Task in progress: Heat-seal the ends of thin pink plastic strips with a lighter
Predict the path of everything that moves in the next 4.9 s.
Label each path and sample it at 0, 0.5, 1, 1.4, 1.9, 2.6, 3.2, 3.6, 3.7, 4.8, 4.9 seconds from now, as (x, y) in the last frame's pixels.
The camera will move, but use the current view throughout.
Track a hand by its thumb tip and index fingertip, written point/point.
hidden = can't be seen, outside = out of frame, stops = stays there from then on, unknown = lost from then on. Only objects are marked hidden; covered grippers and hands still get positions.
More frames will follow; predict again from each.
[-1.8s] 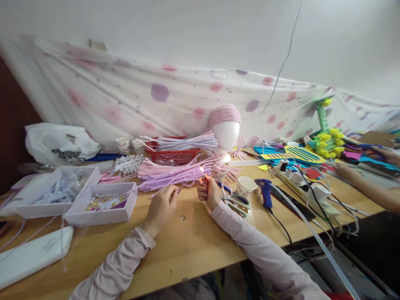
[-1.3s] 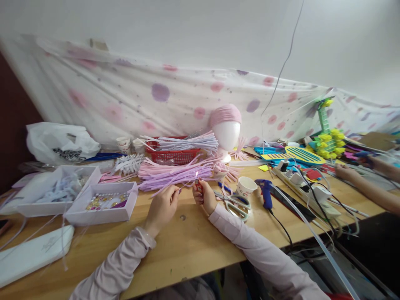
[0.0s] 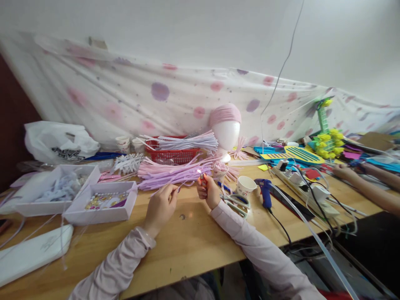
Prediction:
red lighter: (202, 181) (202, 181) (196, 186) (207, 178) (198, 184) (193, 188) (205, 181) (204, 180) (199, 184) stops
right hand: (202, 174)/(201, 184) (201, 176)/(200, 185) (195, 180)/(195, 190) (206, 171)/(204, 181) (196, 179)/(195, 189) (191, 184)/(192, 194) (205, 175)/(202, 183) (202, 175)/(200, 184) (197, 179)/(196, 188) (192, 183)/(197, 189) (193, 182)/(195, 189)

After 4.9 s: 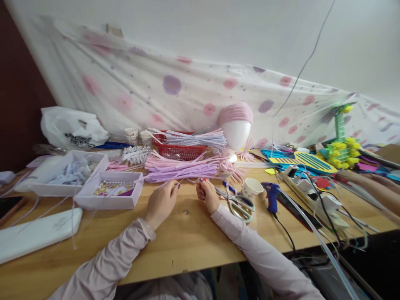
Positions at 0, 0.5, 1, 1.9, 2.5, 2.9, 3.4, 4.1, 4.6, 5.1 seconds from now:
red lighter: (202, 182) (192, 186) (193, 184) (194, 182) (197, 184) (205, 183) (215, 177) (216, 180) (202, 184) (200, 185)
thin pink plastic strip: (185, 179) (180, 180) (180, 179) (178, 180) (180, 178) (181, 178) (183, 177) (184, 178) (176, 178) (176, 177)
left hand: (177, 187)/(179, 187) (174, 186)/(173, 184) (172, 184)/(173, 180) (172, 184)/(171, 184) (173, 183)/(170, 184) (171, 182)/(167, 183) (171, 182)/(168, 183) (173, 183)/(170, 183) (173, 183)/(172, 191) (170, 184)/(168, 192)
right hand: (199, 179)/(200, 186) (190, 184)/(192, 193) (191, 185)/(191, 189) (194, 182)/(192, 186) (194, 188)/(196, 190) (194, 183)/(197, 193) (200, 178)/(198, 181) (201, 182)/(197, 185) (202, 176)/(203, 193) (199, 177)/(201, 195)

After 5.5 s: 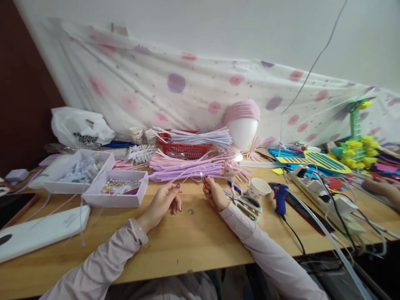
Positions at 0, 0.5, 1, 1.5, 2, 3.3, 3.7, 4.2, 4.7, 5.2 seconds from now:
red lighter: (206, 182) (200, 182) (200, 184) (204, 178) (199, 172) (195, 173) (194, 175) stops
left hand: (182, 185)/(179, 192) (175, 181)/(174, 186) (182, 188)/(179, 190) (188, 191)/(184, 201) stops
right hand: (204, 175)/(207, 190) (201, 178)/(205, 194) (199, 179)/(205, 195) (202, 173)/(206, 188) (200, 166)/(200, 178) (195, 166)/(196, 180) unknown

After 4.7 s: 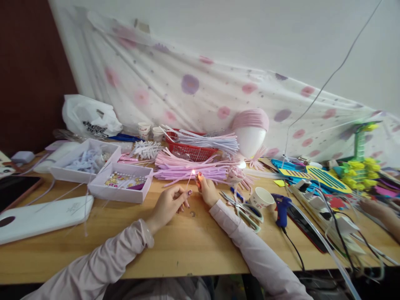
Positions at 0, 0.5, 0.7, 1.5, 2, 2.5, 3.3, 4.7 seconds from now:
red lighter: (199, 181) (198, 180) (198, 179) (197, 184) (198, 183) (201, 183) (205, 188) (213, 193)
left hand: (193, 192)/(186, 200) (193, 193)/(186, 201) (192, 192)/(186, 201) (193, 192)/(186, 200) (193, 192)/(186, 201) (192, 191)/(186, 200) (194, 195)/(184, 204) (211, 141)/(209, 142)
right hand: (200, 174)/(201, 188) (198, 173)/(199, 187) (198, 173)/(199, 187) (197, 177)/(198, 191) (199, 175)/(200, 189) (198, 176)/(202, 191) (191, 192)/(197, 198) (198, 196)/(202, 200)

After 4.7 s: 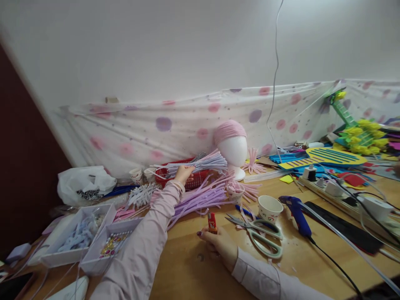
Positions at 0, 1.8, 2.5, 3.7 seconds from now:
red lighter: (212, 223) (211, 208) (193, 176) (187, 184)
long thin pink plastic strip: hidden (170, 199) (172, 190) (176, 196)
left hand: (196, 166)/(195, 167) (167, 162)/(165, 163) (171, 161)/(172, 162) (172, 168)/(172, 169)
right hand: (197, 234)/(205, 236) (207, 203)/(213, 215) (188, 179)/(194, 178) (182, 189)/(189, 185)

